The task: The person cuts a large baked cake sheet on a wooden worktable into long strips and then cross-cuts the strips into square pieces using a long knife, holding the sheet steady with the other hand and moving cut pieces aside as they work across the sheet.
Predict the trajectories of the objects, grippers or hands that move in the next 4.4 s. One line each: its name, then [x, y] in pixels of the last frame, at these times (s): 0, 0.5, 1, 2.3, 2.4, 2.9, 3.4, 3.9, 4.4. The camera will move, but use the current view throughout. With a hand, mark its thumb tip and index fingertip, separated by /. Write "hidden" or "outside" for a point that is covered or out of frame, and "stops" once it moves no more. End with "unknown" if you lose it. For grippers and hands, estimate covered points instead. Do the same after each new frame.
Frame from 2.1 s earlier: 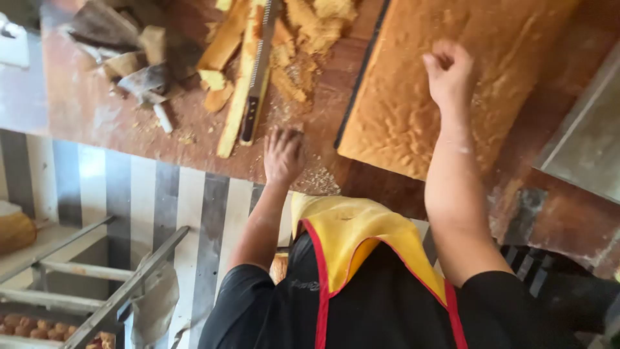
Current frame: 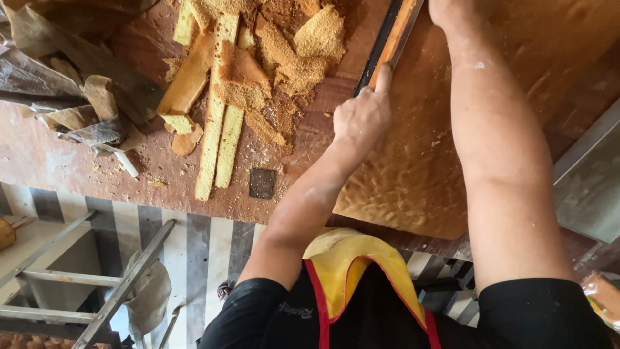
long serrated knife: [402, 39] [397, 44] [385, 66] [326, 153] [331, 151] [318, 160] [310, 181] [312, 178] [316, 170]
left hand: [375, 102]/[378, 66] [372, 106]/[374, 65] [367, 110]/[366, 72] [302, 211]/[301, 179] [307, 203]/[305, 172] [294, 217]/[294, 185] [286, 234]/[286, 201] [289, 232]/[288, 197] [296, 220]/[294, 185]

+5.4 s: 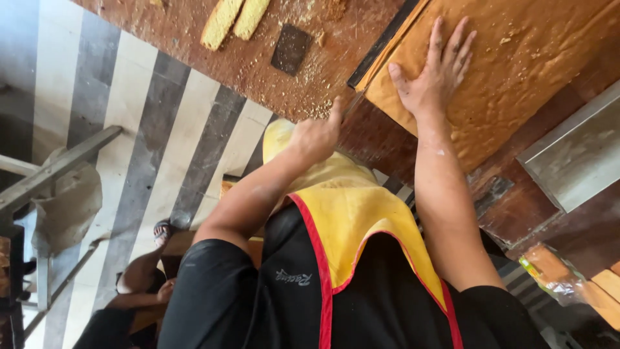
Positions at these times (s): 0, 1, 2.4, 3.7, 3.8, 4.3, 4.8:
large golden cake sheet: [494, 53] [494, 53] [462, 43] [485, 42] stops
long serrated knife: [358, 87] outside outside outside outside outside outside
left hand: [328, 132]/[333, 96] [384, 55]/[382, 31] [307, 18]/outside [364, 47]/[364, 11] [368, 46]/[370, 9] [374, 25]/outside [359, 35]/outside
right hand: [388, 62]/[441, 14] [458, 124]/[495, 115] [399, 142]/[406, 139] outside outside outside outside

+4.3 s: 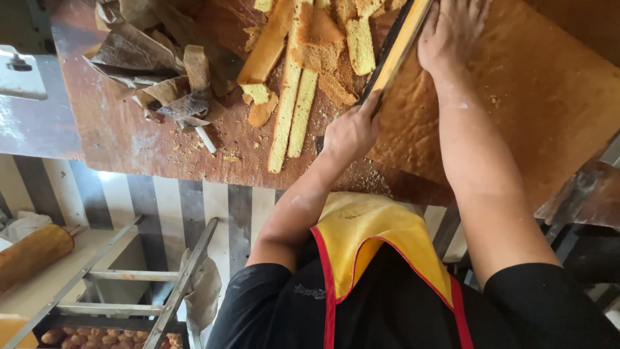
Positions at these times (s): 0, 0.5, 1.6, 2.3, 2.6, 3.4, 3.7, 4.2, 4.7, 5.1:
large golden cake sheet: [489, 97] [489, 97] [489, 97] [489, 97] [489, 97] [489, 97] [489, 82] [510, 39] [492, 46] [477, 18]
long serrated knife: [402, 58] [396, 61] [382, 76] [364, 104] [369, 91] [350, 66] [349, 56] [398, 45] [337, 38] [357, 38]
black baking tray: [484, 97] [484, 97] [484, 97] [484, 97] [484, 97] [484, 97] [482, 83] [504, 40] [485, 47] [472, 19]
trimmed cake strip: [402, 44] [402, 44] [402, 44] [402, 44] [402, 44] [358, 49] [355, 2] stops
left hand: [376, 118]/[372, 92] [366, 126]/[359, 93] [357, 135]/[354, 105] [341, 158]/[335, 128] [341, 149]/[337, 117] [338, 136]/[334, 127] [355, 134]/[350, 109] [385, 138]/[390, 105] [354, 142]/[361, 135] [340, 82]/[326, 62]
right hand: [435, 3]/outside [439, 2]/outside [355, 147]/[380, 98] [353, 139]/[378, 94] [355, 136]/[379, 94] [503, 164]/[533, 164] [537, 199]/[517, 192] [549, 141]/[549, 140] [505, 135]/[503, 151] [401, 90]/[435, 61]

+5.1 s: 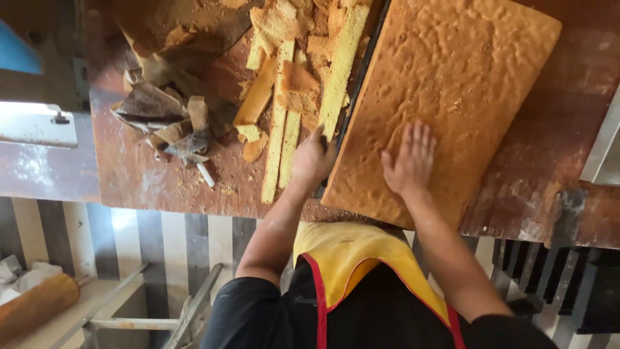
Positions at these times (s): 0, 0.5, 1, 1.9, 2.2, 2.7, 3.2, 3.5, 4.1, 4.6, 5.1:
long serrated knife: [344, 107] [390, 51] [389, 51] [387, 47] [383, 43] [378, 46] [369, 78] [363, 98] [352, 116] [344, 143] [342, 146]
left hand: [332, 142]/[320, 126] [369, 112]/[371, 80] [366, 112]/[366, 81] [359, 102]/[362, 79] [365, 92]/[364, 69] [362, 95]/[357, 74] [354, 125]/[349, 103] [348, 146]/[341, 125] [330, 171]/[327, 142] [321, 188]/[313, 163] [317, 187]/[311, 160]
right hand: [386, 146]/[413, 122] [409, 21]/outside [405, 10]/outside unknown

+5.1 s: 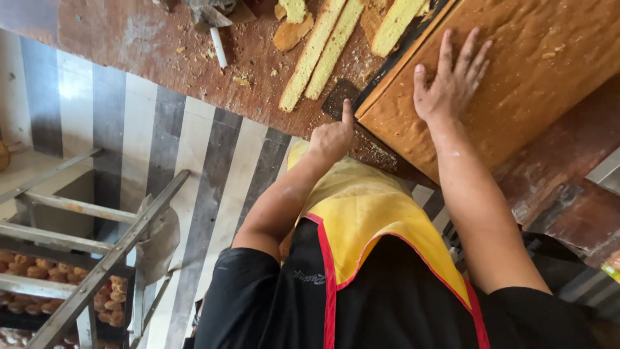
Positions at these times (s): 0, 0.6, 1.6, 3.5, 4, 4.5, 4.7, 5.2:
large golden cake sheet: [494, 53] [501, 69] [546, 59] stops
long serrated knife: [383, 92] [376, 58] [367, 28] outside outside outside [426, 43] [412, 41]
black baking tray: [489, 53] [493, 67] [540, 60] stops
left hand: [342, 133]/[342, 101] [355, 149]/[355, 145] [373, 100]/[368, 81] [441, 17]/[434, 1] [452, 11]/outside [418, 61]/[417, 26] [392, 101]/[392, 67] [379, 98]/[372, 75]
right hand: [421, 64]/[453, 31] [488, 169]/[488, 172] [392, 130]/[417, 81] unknown

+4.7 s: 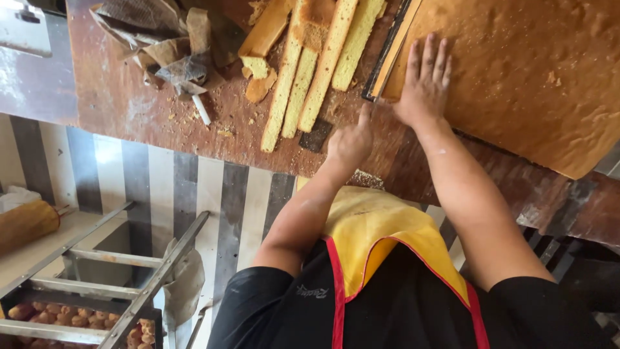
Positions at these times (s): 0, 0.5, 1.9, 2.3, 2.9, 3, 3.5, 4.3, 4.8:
large golden cake sheet: [518, 63] [518, 63] [507, 97] [459, 76] [425, 72] stops
long serrated knife: [386, 78] [376, 75] [381, 80] [281, 61] [307, 77] [289, 80] [333, 99] [581, 40] [579, 24]
small dark square template: [315, 135] [315, 135] [315, 135] [315, 135] [315, 135] [315, 135] [341, 151] outside outside
black baking tray: [513, 63] [513, 63] [503, 96] [455, 77] [436, 76] [436, 76] hidden hidden hidden
left hand: [365, 133]/[360, 103] [355, 131]/[346, 110] [354, 136]/[358, 129] [319, 144]/[307, 133] [303, 155]/[290, 145] [295, 150]/[284, 145] [335, 149]/[333, 144] [556, 119]/[539, 79] [556, 90]/[551, 51]
right hand: [376, 101]/[420, 40] [379, 104]/[417, 35] [519, 174]/[510, 168] [500, 114]/[515, 124] [402, 138]/[411, 127] [404, 141]/[408, 131] [397, 162]/[400, 154] [596, 4]/outside outside

